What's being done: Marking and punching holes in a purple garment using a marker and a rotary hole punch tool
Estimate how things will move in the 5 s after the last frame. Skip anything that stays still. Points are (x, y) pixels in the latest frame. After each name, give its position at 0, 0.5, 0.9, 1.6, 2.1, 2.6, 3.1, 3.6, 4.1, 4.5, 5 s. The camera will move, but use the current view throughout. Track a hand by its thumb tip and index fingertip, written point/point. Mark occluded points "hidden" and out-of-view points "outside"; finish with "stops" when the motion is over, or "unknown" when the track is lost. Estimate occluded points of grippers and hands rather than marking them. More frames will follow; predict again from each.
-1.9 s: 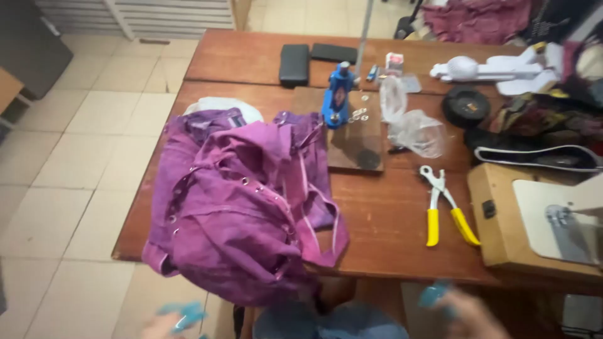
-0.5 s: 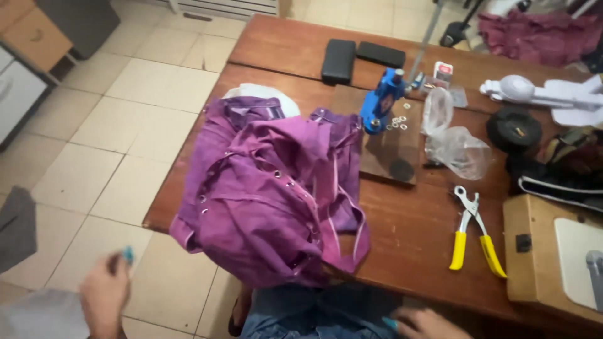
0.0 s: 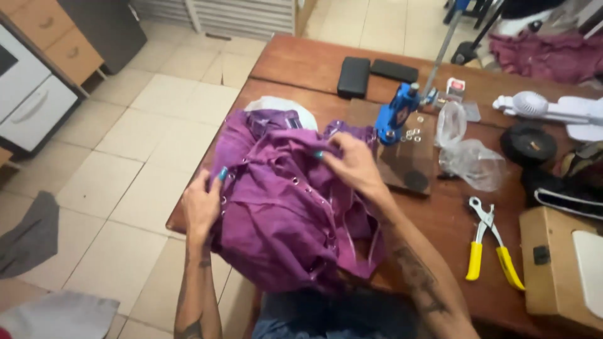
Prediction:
purple tie-dye garment with strap: (287, 202) (314, 213) (310, 227) (314, 228) (313, 225) (310, 218) (314, 223) (322, 214) (321, 218) (321, 210) (321, 210)
black marker: (448, 178) (448, 178) (448, 178) (448, 178) (448, 178) (448, 178) (448, 178) (448, 178) (448, 178) (448, 178) (473, 188)
left hand: (221, 177)/(217, 180) (207, 173)/(211, 183) (221, 171)/(195, 160) (312, 197)/(327, 157) (322, 226)/(332, 180) (305, 190)/(306, 166) (336, 260)/(334, 208) (338, 242)/(346, 200) (304, 267)/(323, 249) (317, 238)/(327, 211) (355, 250)/(371, 219)
right hand: (323, 155)/(331, 140) (546, 195)/(556, 190) outside (425, 260)/(432, 223) (452, 208)/(457, 201) (398, 190)/(401, 170) (391, 215)/(396, 222) (401, 220)/(401, 208) (382, 241)/(382, 206) (432, 214)/(428, 194) (465, 183)/(463, 166)

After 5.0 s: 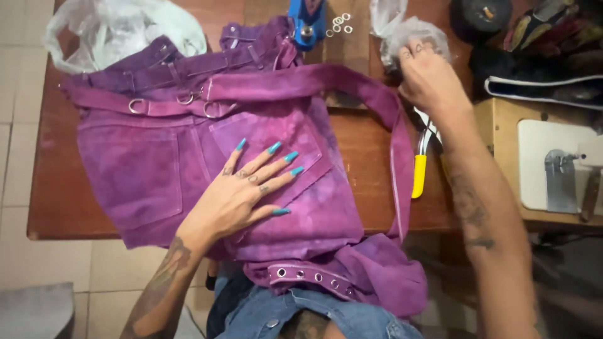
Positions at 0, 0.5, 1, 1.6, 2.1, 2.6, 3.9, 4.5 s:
black marker: (423, 94) (472, 121) (426, 161) (376, 154) (361, 155) (354, 156) (347, 182) (342, 182)
left hand: (287, 210)/(299, 167) (285, 219)/(300, 178) (321, 191)/(337, 166) (310, 212)/(313, 175) (235, 186)/(233, 156) (235, 184)/(230, 156) (233, 180)/(227, 154) (232, 178)/(226, 153)
right hand: (410, 82)/(407, 59) (480, 95)/(513, 80) (422, 157)/(421, 152) (371, 148)/(377, 148) (359, 146)/(362, 151) (350, 148)/(354, 152) (341, 178)/(347, 173) (335, 179)/(340, 173)

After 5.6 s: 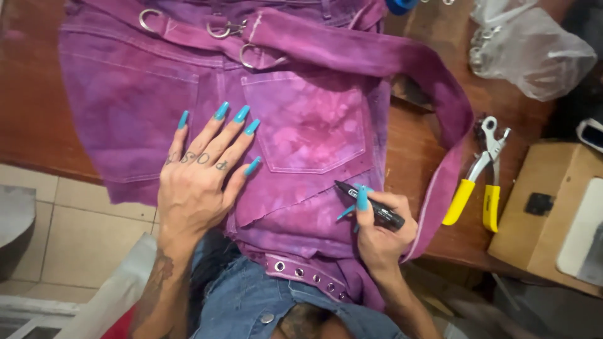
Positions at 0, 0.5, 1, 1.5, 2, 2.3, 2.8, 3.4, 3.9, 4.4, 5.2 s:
black marker: (369, 204) (359, 202) (357, 200) (358, 211) (337, 215) (333, 215) (329, 212) (361, 220) (353, 206) (355, 201) (392, 207)
right hand: (364, 196)/(370, 194) (352, 197)/(360, 191) (348, 195)/(356, 190) (355, 210)/(364, 203) (328, 212)/(337, 207) (325, 211)/(333, 208) (320, 210)/(327, 203) (360, 212)/(365, 212) (349, 201)/(356, 198) (348, 193)/(354, 192) (399, 203)/(396, 201)

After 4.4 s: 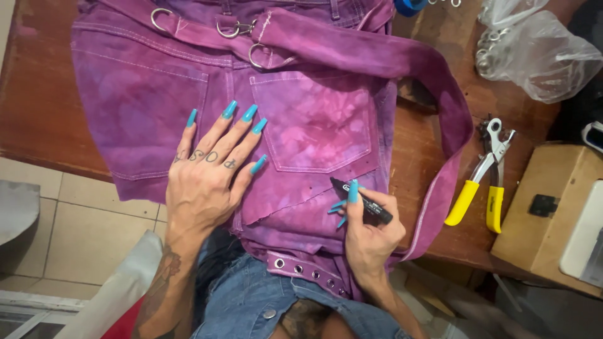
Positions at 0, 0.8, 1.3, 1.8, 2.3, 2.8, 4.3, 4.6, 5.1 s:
black marker: (361, 201) (398, 207) (321, 232) (315, 225) (316, 223) (310, 222) (298, 228) (294, 226) (327, 225)
left hand: (261, 157)/(262, 127) (261, 158)/(263, 126) (257, 156)/(260, 125) (255, 156)/(258, 123) (254, 156)/(257, 123) (254, 156)/(257, 125) (249, 158)/(251, 123) stops
right hand: (354, 192)/(360, 192) (405, 203)/(402, 201) (313, 230)/(329, 222) (308, 225)/(317, 216) (308, 222)/(317, 214) (301, 221)/(309, 214) (289, 224)/(297, 218) (285, 223)/(293, 219) (322, 217)/(328, 215)

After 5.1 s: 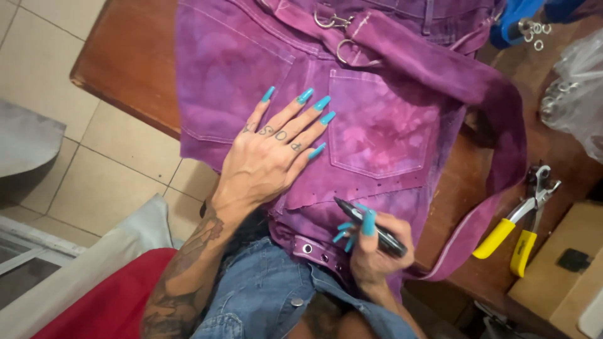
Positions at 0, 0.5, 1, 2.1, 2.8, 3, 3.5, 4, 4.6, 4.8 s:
purple tie-dye garment with strap: (328, 143) (328, 143) (328, 143) (328, 143) (328, 143) (328, 143) (328, 143) (327, 162) (369, 181) (364, 165)
black marker: (370, 227) (330, 233) (323, 226) (390, 229) (492, 222) (480, 192) (499, 201) (502, 206) (582, 230) (568, 213)
left hand: (319, 147)/(332, 116) (314, 147)/(328, 116) (312, 147)/(326, 115) (317, 152)/(329, 116) (136, 149)/(128, 142) (159, 145)/(146, 132) (167, 115)/(144, 113) (226, 107)/(198, 97) (288, 139)/(250, 90) (299, 103)/(255, 46)
right hand: (368, 219)/(373, 219) (322, 230)/(333, 223) (315, 224)/(324, 217) (388, 224)/(391, 225) (446, 198)/(501, 194) (420, 180)/(485, 170) (426, 185)/(493, 183) (445, 184)/(490, 197) (537, 197)/(576, 216) (516, 194)/(557, 207)

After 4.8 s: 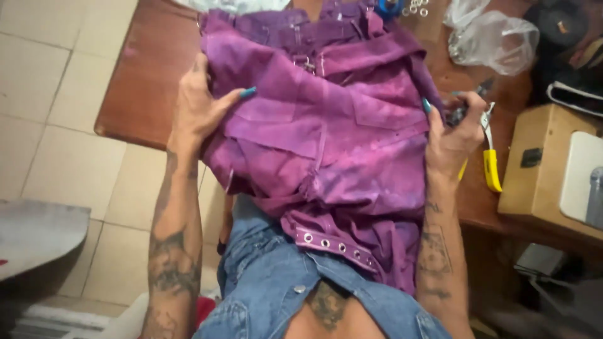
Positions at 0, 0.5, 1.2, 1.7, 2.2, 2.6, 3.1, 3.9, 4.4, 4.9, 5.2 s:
purple tie-dye garment with strap: (325, 137) (323, 140) (321, 140) (306, 151) (309, 155) (330, 149) (337, 142) (295, 111) (316, 122) stops
black marker: (469, 103) (381, 151) (392, 147) (428, 152) (420, 99) (527, 81) (431, 80) (314, 78) (414, 105) (386, 166) (345, 205)
left hand: (250, 91)/(210, 65) (218, 144)/(214, 128) (194, 130)/(187, 116) (183, 149)/(182, 144) (160, 169)/(172, 171) (183, 163)/(191, 133) (20, 110)/(93, 117) (154, 110)/(133, 111) (178, 137)/(150, 132) (158, 130)/(156, 125) (135, 107)/(159, 94)
right hand: (433, 107)/(457, 100) (349, 168)/(358, 145) (355, 176)/(371, 141) (393, 163)/(418, 142) (380, 108)/(408, 96) (452, 67)/(530, 55) outside (288, 111)/(298, 73) (379, 139)/(395, 101) (355, 189)/(375, 161) (340, 212)/(331, 205)

